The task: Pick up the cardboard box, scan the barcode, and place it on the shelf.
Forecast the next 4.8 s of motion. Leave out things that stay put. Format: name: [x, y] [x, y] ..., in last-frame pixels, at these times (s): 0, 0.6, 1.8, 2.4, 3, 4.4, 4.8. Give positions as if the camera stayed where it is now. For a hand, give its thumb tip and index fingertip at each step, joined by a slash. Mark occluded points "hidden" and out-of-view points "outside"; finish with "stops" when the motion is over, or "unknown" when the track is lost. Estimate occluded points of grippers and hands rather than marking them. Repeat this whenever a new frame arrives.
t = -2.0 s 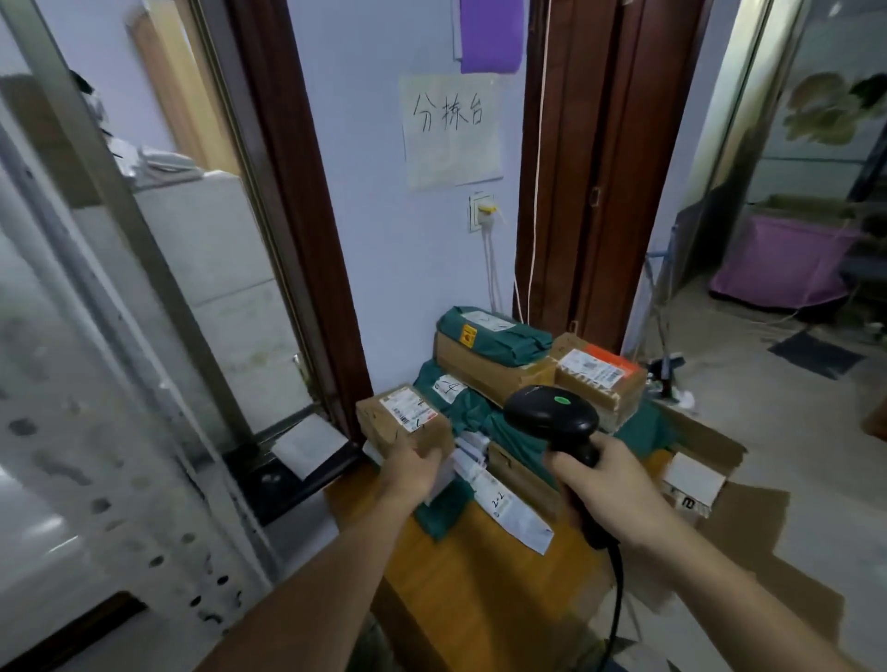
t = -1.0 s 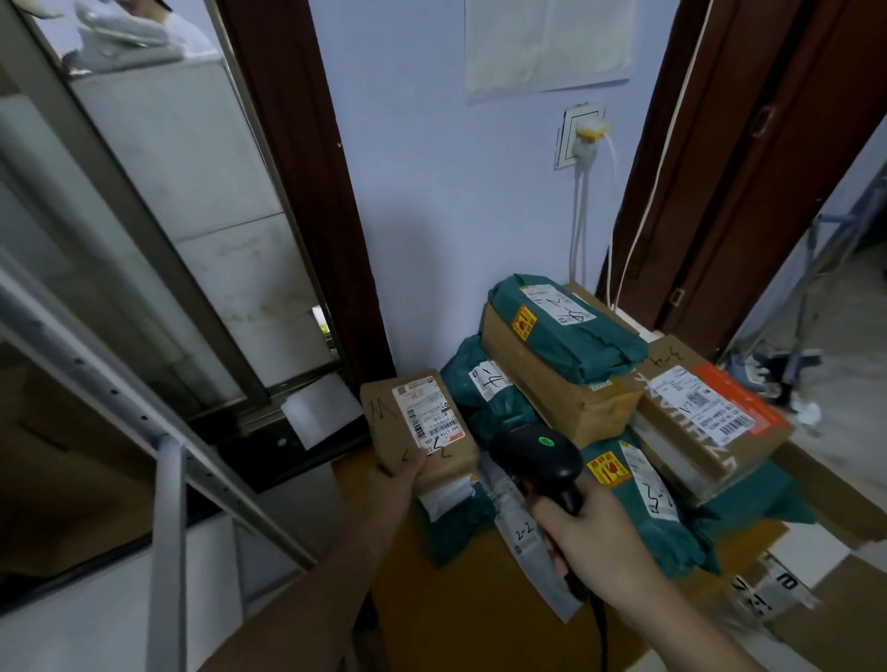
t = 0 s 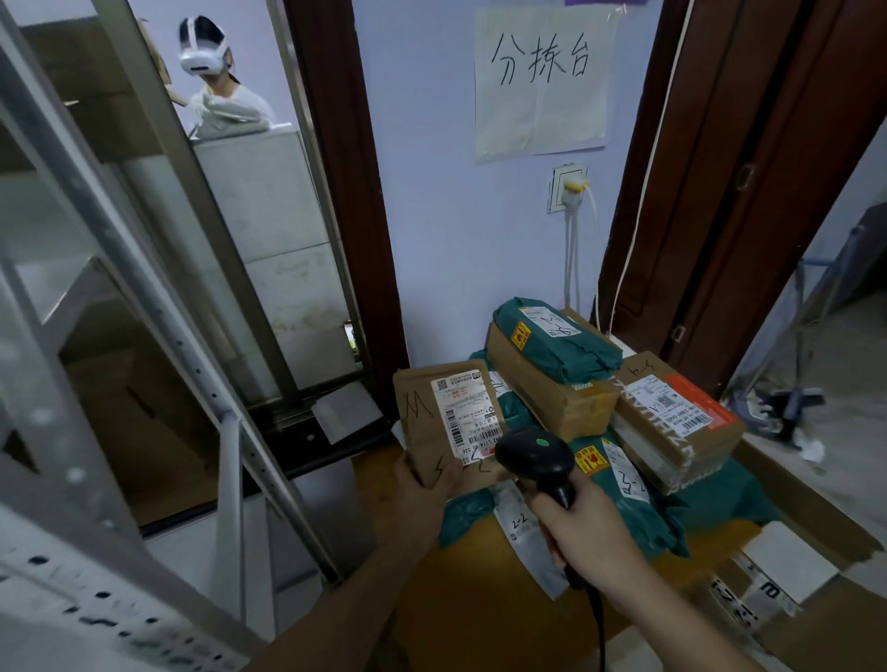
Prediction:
black barcode scanner: [539, 463] [557, 615] hidden hidden hidden hidden hidden
cardboard box with white label: [452, 423] [420, 489] hidden hidden hidden hidden hidden
left hand: [464, 455]/[425, 449] [425, 527]/[390, 483] unknown
right hand: [533, 497]/[534, 491] outside unknown

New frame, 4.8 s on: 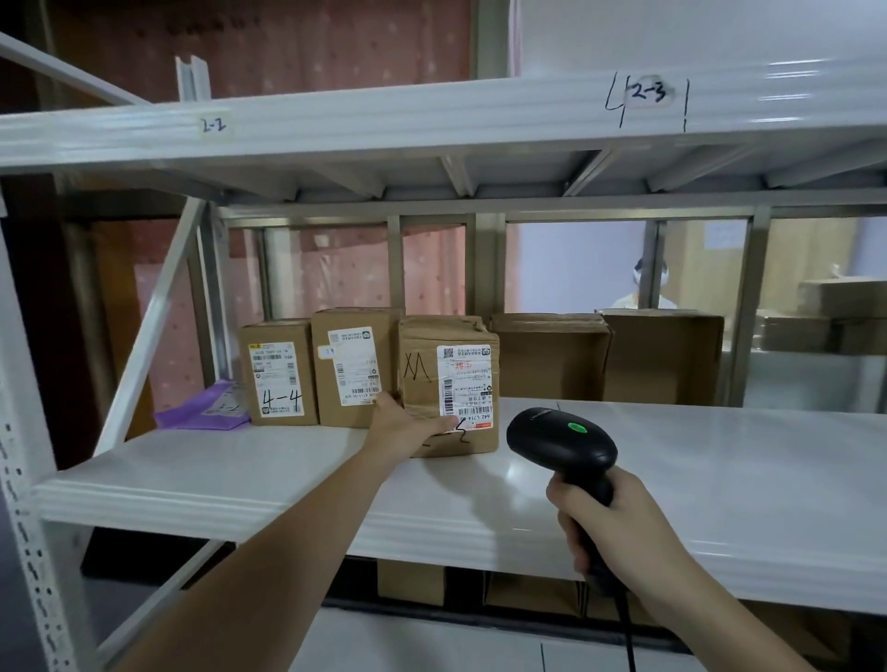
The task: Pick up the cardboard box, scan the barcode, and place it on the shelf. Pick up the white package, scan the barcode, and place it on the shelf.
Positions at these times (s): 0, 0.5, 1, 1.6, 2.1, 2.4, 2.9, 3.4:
black barcode scanner: [565, 448] [595, 452] [619, 458] outside hidden hidden hidden hidden
left hand: [460, 423]/[402, 399] [442, 406]/[380, 404] [453, 404]/[444, 411] [738, 501]/[707, 472] outside outside outside outside
right hand: [552, 487]/[566, 517] [583, 492]/[597, 518] [606, 500]/[619, 528] outside unknown

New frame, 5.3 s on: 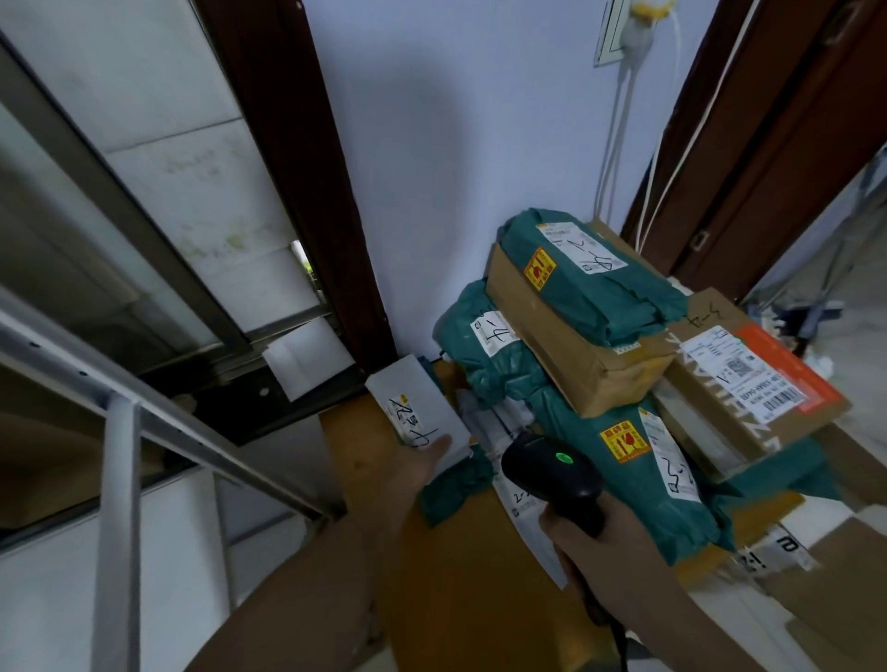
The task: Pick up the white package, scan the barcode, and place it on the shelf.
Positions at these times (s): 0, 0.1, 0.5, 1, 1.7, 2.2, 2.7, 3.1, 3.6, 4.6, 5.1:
black barcode scanner: [557, 478] [555, 476] [568, 493] [574, 507] [558, 504] [600, 474] [625, 457] [619, 476] [603, 497] [621, 513] [624, 510]
white package: hidden [417, 408] [418, 416] [424, 416] [423, 420] [453, 426] [447, 385] [449, 375] [444, 382] [433, 376] [404, 362]
right hand: [543, 520]/[557, 536] [542, 519]/[555, 533] [551, 536]/[568, 557] [558, 553]/[571, 567] [539, 560]/[556, 579] [575, 526]/[591, 558] [594, 509]/[601, 541] [586, 525]/[593, 558] [571, 547]/[576, 579] [595, 568]/[591, 588] [594, 564]/[594, 588]

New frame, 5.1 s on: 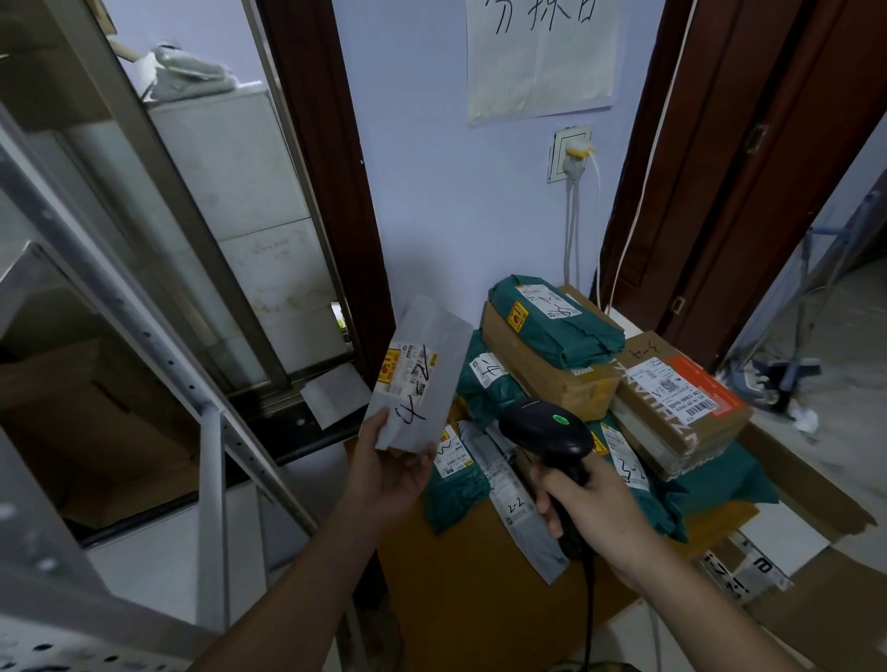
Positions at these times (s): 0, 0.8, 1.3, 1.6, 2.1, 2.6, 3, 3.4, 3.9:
black barcode scanner: [549, 436] [523, 434] [524, 444] [533, 461] [571, 519] outside outside hidden hidden
white package: [419, 377] [447, 405] [454, 414] [464, 435] [432, 503] outside hidden hidden hidden
left hand: [400, 412]/[425, 420] [415, 424]/[428, 444] [423, 433]/[435, 452] [422, 449]/[438, 469] [398, 480]/[404, 484] [285, 660]/[328, 594] outside unknown
right hand: [534, 470]/[533, 483] [519, 470]/[535, 482] [522, 483]/[532, 489] [529, 504]/[539, 506] [563, 578]/[576, 585] outside outside unknown

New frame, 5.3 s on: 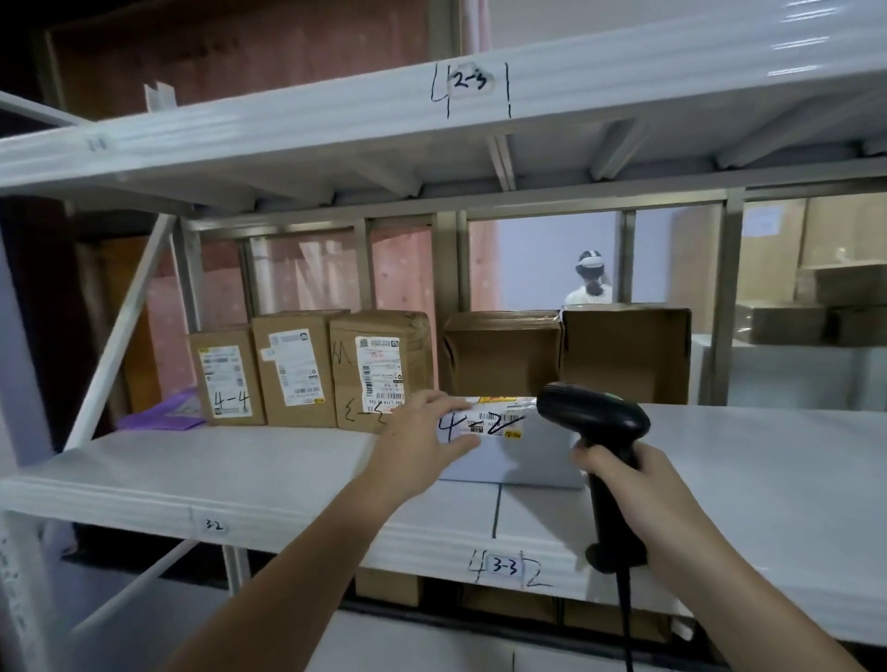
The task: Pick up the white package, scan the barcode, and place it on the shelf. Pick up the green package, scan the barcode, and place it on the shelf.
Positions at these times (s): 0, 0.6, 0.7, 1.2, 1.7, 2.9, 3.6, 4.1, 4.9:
black barcode scanner: [596, 423] [676, 426] [699, 432] outside hidden hidden outside outside outside
white package: [507, 441] [499, 409] [499, 406] [478, 405] stops
left hand: [478, 433]/[470, 402] [471, 400]/[465, 373] [461, 402]/[465, 371] [780, 453]/[755, 405] unknown
right hand: [569, 454]/[574, 469] [642, 466]/[642, 477] [661, 472]/[659, 485] outside unknown

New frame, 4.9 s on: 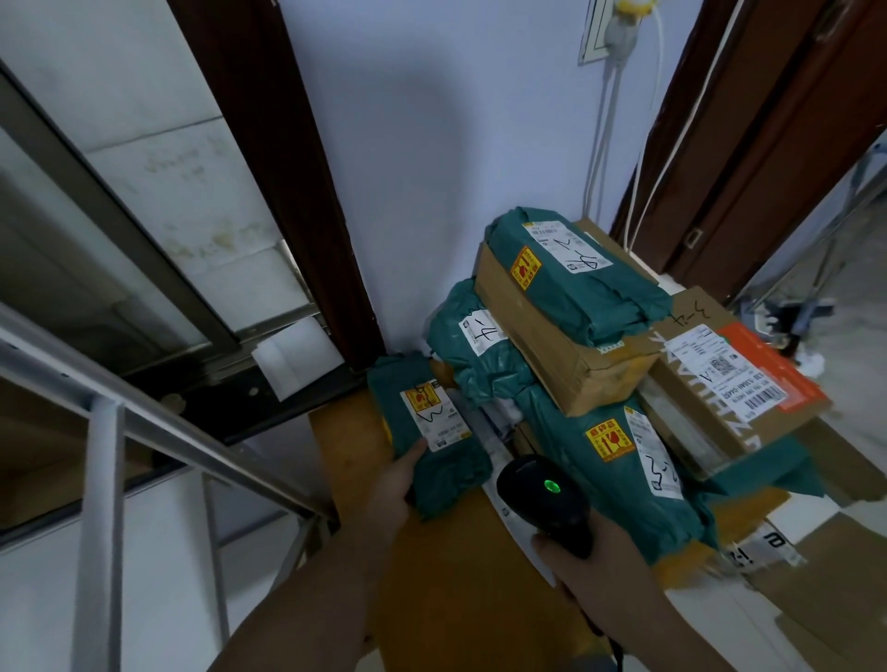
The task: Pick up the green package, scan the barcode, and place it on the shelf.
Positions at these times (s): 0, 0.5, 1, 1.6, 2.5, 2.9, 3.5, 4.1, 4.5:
black barcode scanner: [547, 500] [533, 483] [581, 620] hidden hidden hidden hidden hidden hidden
green package: [428, 434] [424, 398] [436, 420] [389, 548] hidden hidden hidden hidden hidden
left hand: [433, 440]/[431, 449] [439, 457]/[426, 439] [450, 515]/[435, 488] outside unknown
right hand: [536, 544]/[545, 528] [526, 537]/[540, 542] outside unknown

